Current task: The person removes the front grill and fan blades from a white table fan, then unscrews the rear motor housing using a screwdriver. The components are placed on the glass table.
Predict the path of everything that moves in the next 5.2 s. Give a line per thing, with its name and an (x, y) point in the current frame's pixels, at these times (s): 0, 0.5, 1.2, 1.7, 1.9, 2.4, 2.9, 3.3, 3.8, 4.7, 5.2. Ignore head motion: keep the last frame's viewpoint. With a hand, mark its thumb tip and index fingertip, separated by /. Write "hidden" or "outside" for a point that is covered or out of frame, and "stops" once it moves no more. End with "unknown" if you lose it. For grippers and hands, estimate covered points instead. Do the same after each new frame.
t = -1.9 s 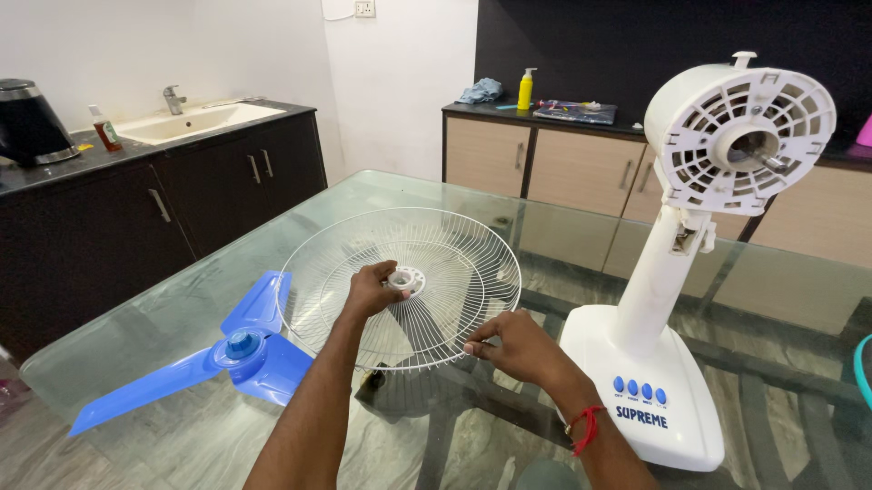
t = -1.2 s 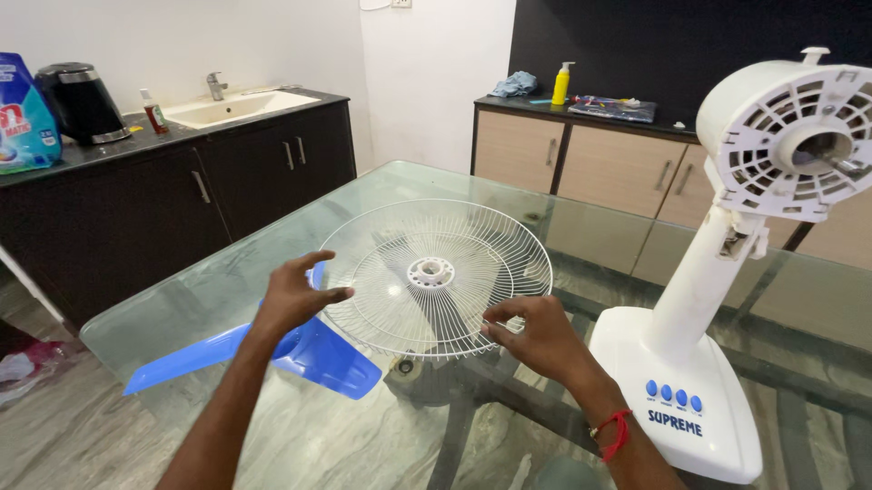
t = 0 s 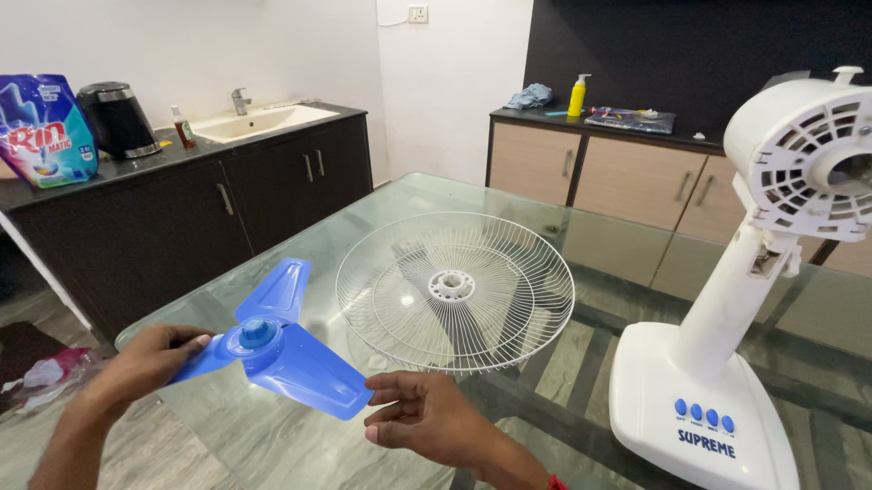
white wire fan grill with open hub: (452, 287) (452, 287) (452, 287) (452, 287) (452, 287) (452, 287) (452, 287) (452, 287) (452, 287) (413, 294) (410, 295)
blue three-blade fan propeller: (256, 336) (334, 273) (461, 238) (459, 256) (460, 265) (450, 272) (450, 273) (454, 272) (452, 275) (418, 280) (418, 280)
left hand: (202, 346)/(208, 345) (279, 284)/(280, 287) (395, 229)/(370, 222) (428, 251)/(412, 238) (442, 272)/(435, 253) (435, 299)/(434, 272) (438, 299)/(435, 274) (445, 299)/(442, 272) (406, 289)/(391, 266) (306, 311)/(297, 303) (374, 243)/(345, 221)
right hand: (369, 430)/(367, 387) (459, 313)/(452, 304) (567, 279)/(555, 280) (547, 294)/(538, 292) (536, 299)/(529, 297) (525, 309)/(517, 307) (517, 322)/(522, 305) (490, 349)/(501, 307) (547, 329)/(561, 296) (511, 349)/(505, 327) (560, 303)/(558, 278)

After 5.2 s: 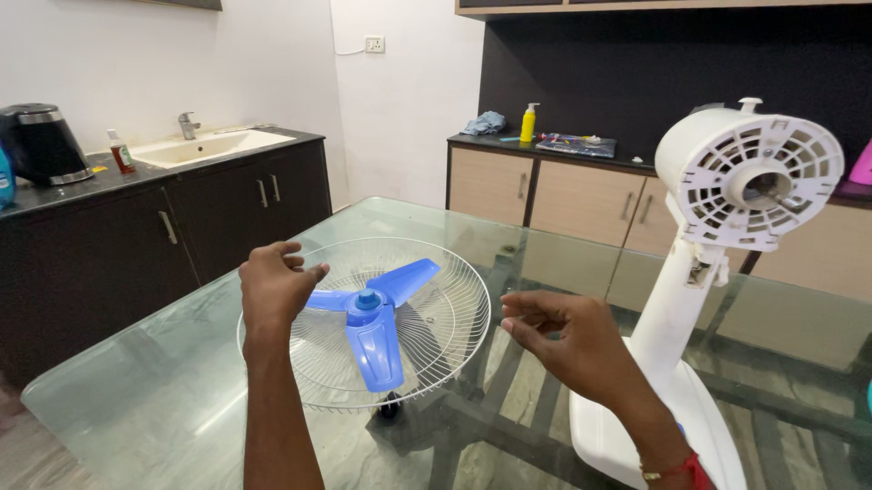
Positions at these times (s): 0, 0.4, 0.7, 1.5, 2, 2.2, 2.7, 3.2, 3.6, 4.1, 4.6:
yellow screwdriver: hidden hidden hidden hidden outside outside outside outside outside outside (822, 301)
left hand: (327, 270)/(296, 248) (434, 226)/(424, 203) (519, 251)/(513, 228) (645, 297)/(628, 251) (674, 309)/(656, 265) (674, 310)/(656, 268) (667, 305)/(648, 262) (666, 307)/(647, 264) (665, 301)/(647, 258) (672, 256)/(627, 213) (651, 253)/(630, 246)
right hand: (508, 323)/(506, 299) (661, 322)/(665, 303) (717, 318)/(721, 303) (791, 340)/(799, 332) outside outside outside outside outside/(866, 310) (863, 266)/(843, 233) (749, 283)/(776, 236)

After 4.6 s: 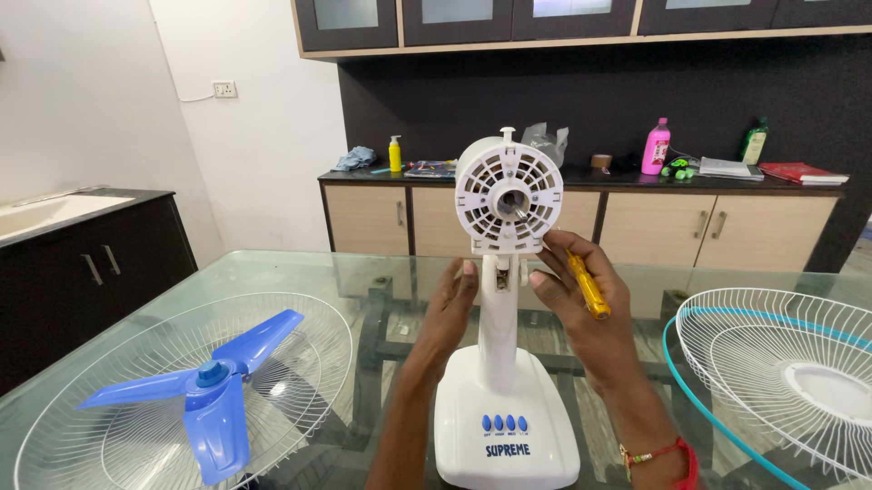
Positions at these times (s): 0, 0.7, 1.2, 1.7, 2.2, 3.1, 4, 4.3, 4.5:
yellow screwdriver: (585, 282) (572, 293) (583, 292) (618, 283) (568, 294) (541, 293) (588, 278) stops
left hand: (470, 264)/(466, 258) (514, 294)/(491, 280) (511, 305)/(492, 286) (502, 283)/(436, 226) (497, 268)/(434, 231) (519, 283)/(485, 237) (526, 261)/(444, 224) (523, 255)/(461, 227) (520, 253)/(452, 223)
right hand: (534, 278)/(547, 235) (517, 297)/(530, 244) (525, 297)/(536, 238) (581, 265)/(592, 260) (562, 299)/(546, 271) (555, 294)/(551, 257) (563, 273)/(555, 254) (564, 275)/(552, 259) (565, 276)/(555, 262)

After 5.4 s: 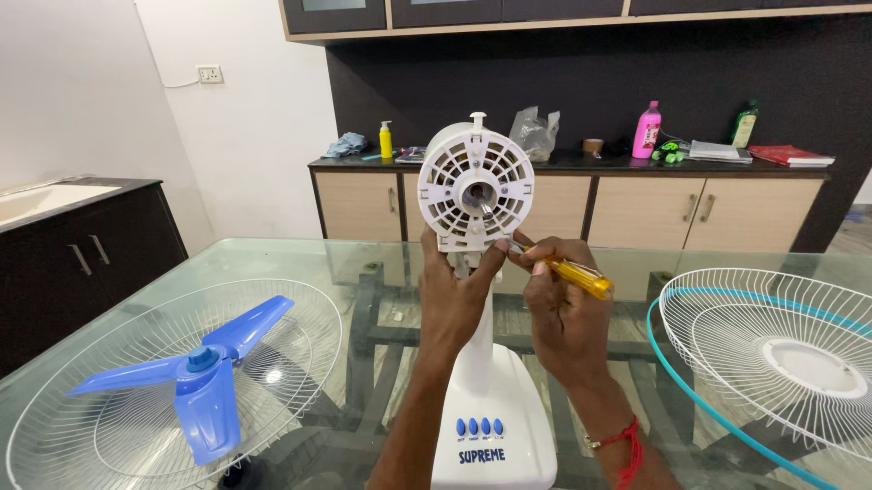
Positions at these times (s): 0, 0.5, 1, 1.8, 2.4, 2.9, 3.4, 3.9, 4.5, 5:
yellow screwdriver: (567, 271) (560, 258) (540, 272) (455, 258) (443, 255) (415, 249) (413, 249) (404, 248) (414, 257) (439, 258)
left hand: (504, 243)/(454, 218) (494, 241)/(427, 201) (559, 306)/(511, 246) (442, 261)/(432, 254) (426, 254)/(416, 245) (388, 243)/(385, 241) (391, 241)/(386, 240) (379, 242)/(377, 238) (388, 250)/(386, 244) (418, 252)/(411, 248)
right hand: (538, 264)/(532, 256) (530, 257)/(530, 240) (523, 272)/(521, 248) (510, 259)/(543, 188) (506, 262)/(507, 184) (496, 252)/(487, 208) (480, 248)/(470, 221) (477, 256)/(489, 229) (475, 253)/(544, 223) (518, 270)/(571, 185)

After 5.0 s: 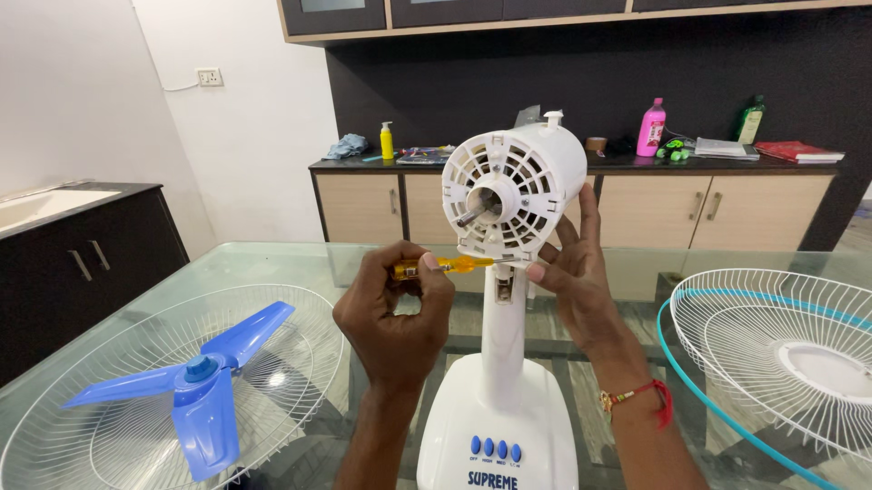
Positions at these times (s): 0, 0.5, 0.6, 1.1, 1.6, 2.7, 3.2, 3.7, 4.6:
yellow screwdriver: (450, 265) (452, 269) (454, 271) (470, 291) (464, 280) (464, 279) (478, 283) (508, 299) (501, 294)
left hand: (427, 259)/(419, 255) (433, 265)/(422, 255) (441, 267)/(426, 260) (493, 284)/(479, 275) (483, 271)/(479, 262) (488, 278)/(482, 264) (500, 279)/(492, 271) (531, 293)/(518, 285) (529, 285)/(517, 269)
right hand: (531, 277)/(584, 186) (515, 276)/(583, 190) (517, 274)/(584, 190) (522, 274)/(569, 188) (530, 273)/(560, 229) (543, 268)/(541, 250) (543, 266)/(539, 245) (530, 266)/(538, 247) (526, 280)/(556, 250)

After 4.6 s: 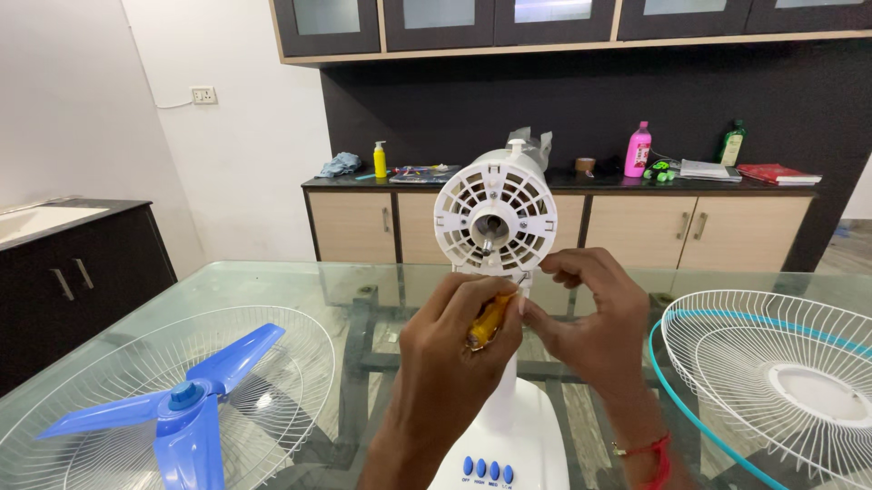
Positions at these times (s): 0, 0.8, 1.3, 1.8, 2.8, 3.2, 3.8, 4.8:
yellow screwdriver: (493, 314) (621, 275) (609, 277) (613, 274) (616, 277) (613, 285) (611, 294) (586, 267)
left hand: (520, 305)/(509, 290) (518, 293)/(417, 246) (520, 277)/(476, 242) (522, 275)/(479, 243) (523, 274)/(465, 233) (521, 274)/(468, 240) (523, 271)/(468, 236) (504, 278)/(493, 264)
right hand: (518, 299)/(546, 270) (585, 270)/(641, 252) (581, 273)/(638, 248) (566, 272)/(650, 239) (563, 271)/(641, 250) (561, 277)/(636, 264) (549, 277)/(621, 280) (556, 264)/(622, 243)

